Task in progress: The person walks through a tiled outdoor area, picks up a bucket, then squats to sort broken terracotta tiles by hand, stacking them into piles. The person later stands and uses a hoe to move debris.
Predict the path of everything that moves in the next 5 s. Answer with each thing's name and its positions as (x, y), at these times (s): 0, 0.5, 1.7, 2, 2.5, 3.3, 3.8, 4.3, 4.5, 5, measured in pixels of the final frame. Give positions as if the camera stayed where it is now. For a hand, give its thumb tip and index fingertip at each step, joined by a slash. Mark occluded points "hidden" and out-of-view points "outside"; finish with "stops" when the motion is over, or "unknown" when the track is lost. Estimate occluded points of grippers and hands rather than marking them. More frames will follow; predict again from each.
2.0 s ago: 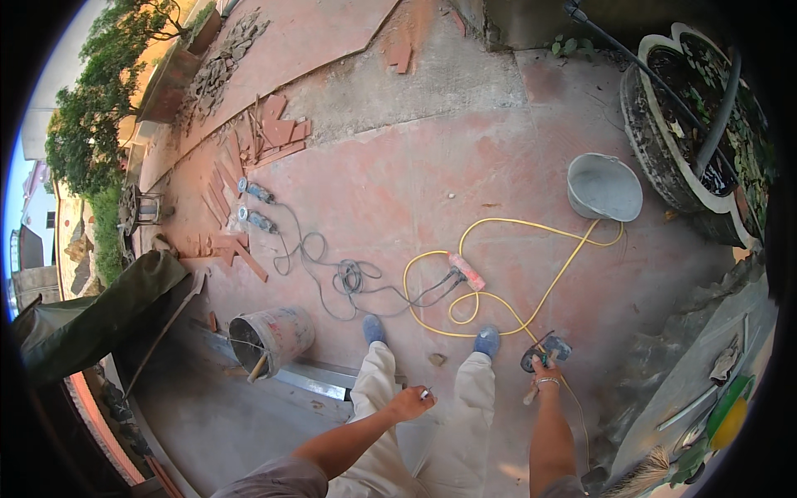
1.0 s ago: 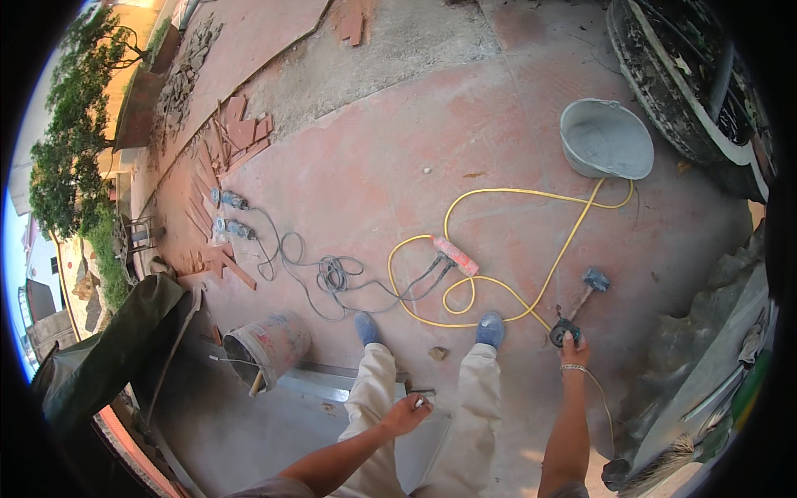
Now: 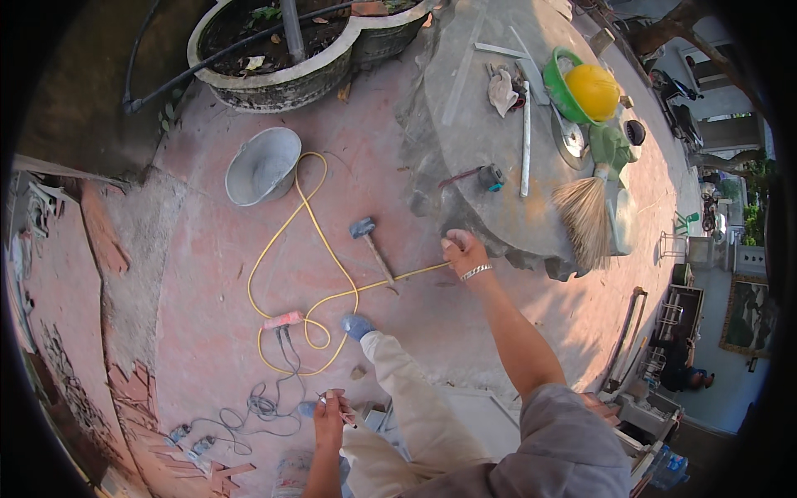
white marker pen: (324, 400) (384, 302) hidden hidden hidden hidden hidden hidden hidden hidden
left hand: (333, 392)/(342, 393) (362, 336)/(360, 328) outside outside outside outside (179, 496)/(193, 496) outside outside outside
right hand: (445, 245)/(449, 240) (386, 323)/(387, 322) (343, 387)/(344, 386) (242, 459)/(246, 457) (223, 440)/(227, 438) (78, 366)/(79, 364) (83, 394)/(85, 393) (72, 415)/(73, 414) (74, 413)/(75, 413) (77, 411)/(76, 408)

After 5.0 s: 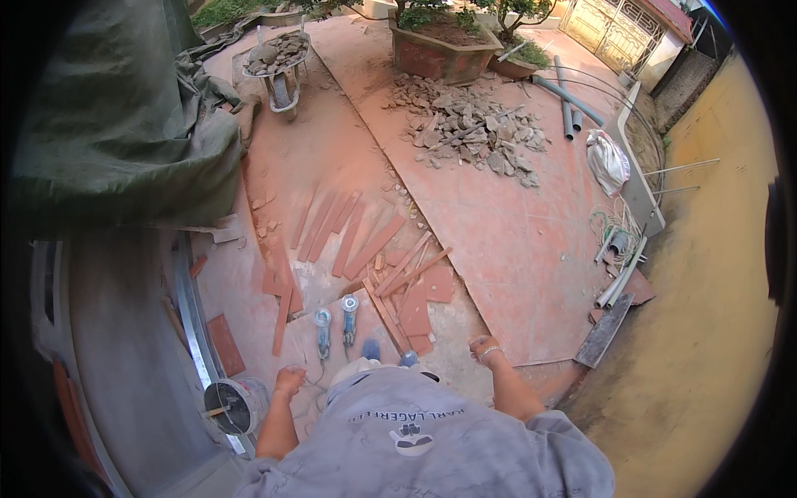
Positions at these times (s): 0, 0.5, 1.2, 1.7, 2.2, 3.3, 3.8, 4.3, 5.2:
pair of long narrow terracotta strips: (412, 266) (412, 266) (412, 266) (412, 266) (412, 266) (412, 266) (406, 272) (395, 273) (423, 243)
left hand: (305, 371)/(304, 373) (315, 370)/(312, 372) (318, 388)/(316, 390) (330, 384)/(327, 386) (366, 377)/(364, 379) (552, 312)/(548, 324) (470, 273)/(463, 272) (457, 271)/(451, 268) (452, 273)/(448, 270)
right hand: (470, 345)/(471, 349) (467, 362)/(468, 367) (469, 353)/(471, 357) (470, 336)/(472, 341) (477, 352)/(478, 348) (556, 234)/(554, 239) (452, 268)/(433, 258) (424, 260)/(407, 245) (460, 236)/(460, 230)

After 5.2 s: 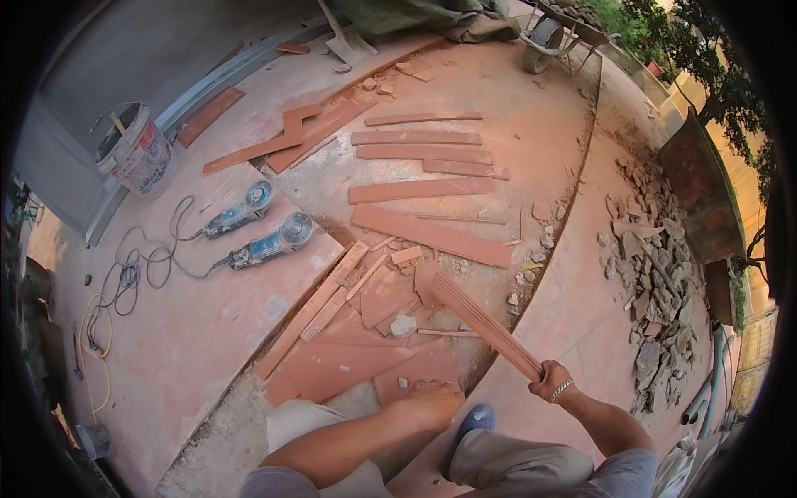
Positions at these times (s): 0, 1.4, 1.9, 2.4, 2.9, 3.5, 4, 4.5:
pair of long narrow terracotta strips: (483, 324) (610, 370) stops
short thin terracotta slivers: (448, 332) (433, 321) (444, 348) (558, 311) (633, 274) stops
square terracotta tile: (417, 371) (417, 371) (417, 371) (417, 371) (434, 381) (535, 364) (649, 330) (649, 330)
large trapezoid terracotta tile: (339, 367) (354, 366) (343, 359) (350, 360) (339, 359) (351, 352) (391, 329) (491, 355)
left hand: (447, 419)/(452, 403) (340, 355)/(334, 340) (409, 372)/(404, 363) (331, 360)/(302, 335) (320, 361)/(296, 338) (326, 354)/(322, 345) (359, 335)/(360, 326) (395, 349)/(392, 351)
right hand: (532, 385)/(542, 377) (448, 337)/(445, 328) (439, 349)/(442, 345) (497, 347)/(499, 342) (427, 375)/(442, 367) (506, 373)/(497, 371) (544, 339)/(534, 338) (504, 372)/(499, 366)

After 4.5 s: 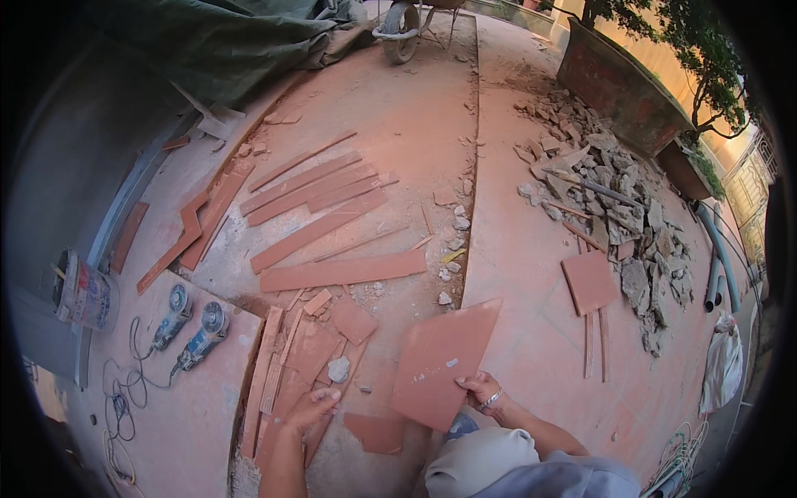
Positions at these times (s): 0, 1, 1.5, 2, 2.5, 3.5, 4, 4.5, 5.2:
large trapezoid terracotta tile: (443, 364) (573, 282) stops
rectangular terracotta tile offcut: hidden (290, 409) (289, 414) (295, 427) (305, 443) (457, 349) (601, 291) (593, 296) (593, 296)
angular broken terracotta piece: (375, 433) (375, 433) (375, 433) (375, 433) (375, 433) (375, 433) (375, 433) (367, 432) (381, 402)
long narrow terracotta strip: (342, 380) (342, 380) (342, 380) (342, 380) (342, 380) (342, 380) (344, 398) (343, 390) (369, 419)
left hand: (336, 395)/(339, 397) (305, 435)/(273, 407) (307, 439)/(271, 421) (311, 446)/(270, 435) (313, 452)/(289, 445) (363, 393)/(352, 382) (340, 435)/(322, 425) (339, 441)/(321, 429) (378, 453)/(371, 452)
right hand: (459, 378)/(453, 373) (462, 357)/(460, 357) (457, 366)/(456, 366) (447, 372)/(444, 370) (422, 388)/(420, 387) (465, 373)/(460, 364) (591, 295)/(606, 296) (388, 444)/(372, 417) (391, 404)/(372, 395)

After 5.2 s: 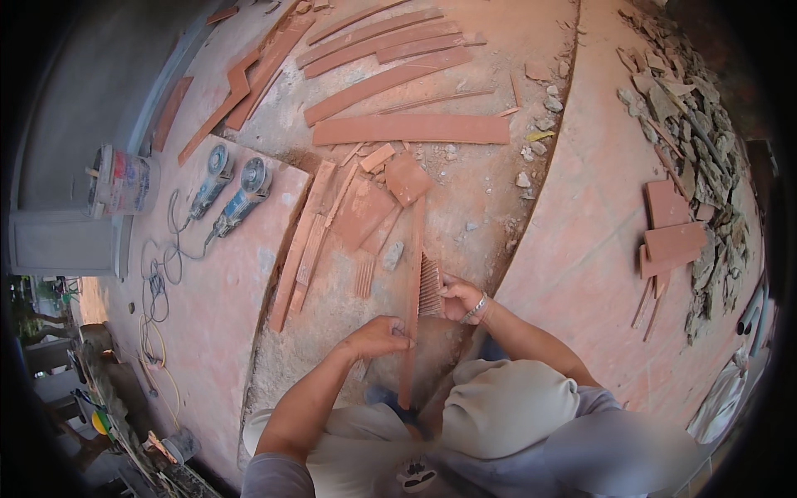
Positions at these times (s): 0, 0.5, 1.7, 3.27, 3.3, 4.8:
long narrow terracotta strip: (412, 305) (456, 272) (694, 233) stops
bundle of long ribbed terracotta strips: (304, 243) (304, 243) (314, 225) (324, 248) (327, 245) (675, 208)
handful of flat terracotta fragments: (381, 202) (381, 202) (381, 202) (381, 202) (381, 202) (399, 186)
left hand: (412, 346)/(405, 343) (409, 342)/(404, 335) (326, 274)/(290, 262) (346, 283)/(342, 271) (350, 282)/(346, 269) (389, 231)/(349, 202)
right hand: (441, 291)/(421, 276) (436, 303)/(437, 294) (610, 252)/(612, 249) (440, 295)/(441, 282) (434, 294)/(435, 278) (433, 198)/(434, 170)

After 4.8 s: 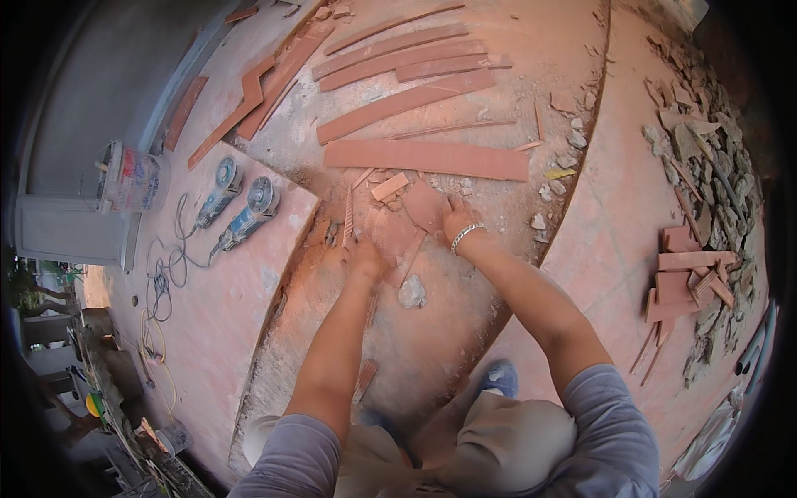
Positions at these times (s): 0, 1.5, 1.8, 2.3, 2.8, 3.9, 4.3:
handful of flat terracotta fragments: (410, 222) (478, 314) (675, 278) (694, 309) (694, 309) hidden hidden
grey concrete chunk: (412, 293) (412, 293) (412, 293) (455, 306) (460, 310) hidden hidden
left hand: (396, 263)/(357, 229) (448, 296)/(447, 288) (358, 338)/(346, 327) (372, 380)/(365, 362) (378, 316)/(358, 304) (344, 283)/(328, 270) (361, 304)/(325, 275)
right hand: (444, 232)/(448, 202) (511, 301)/(509, 287) (688, 285)/(678, 280) (466, 314)/(452, 288) (449, 323)/(457, 302) (680, 240)/(664, 237) (456, 175)/(450, 141)

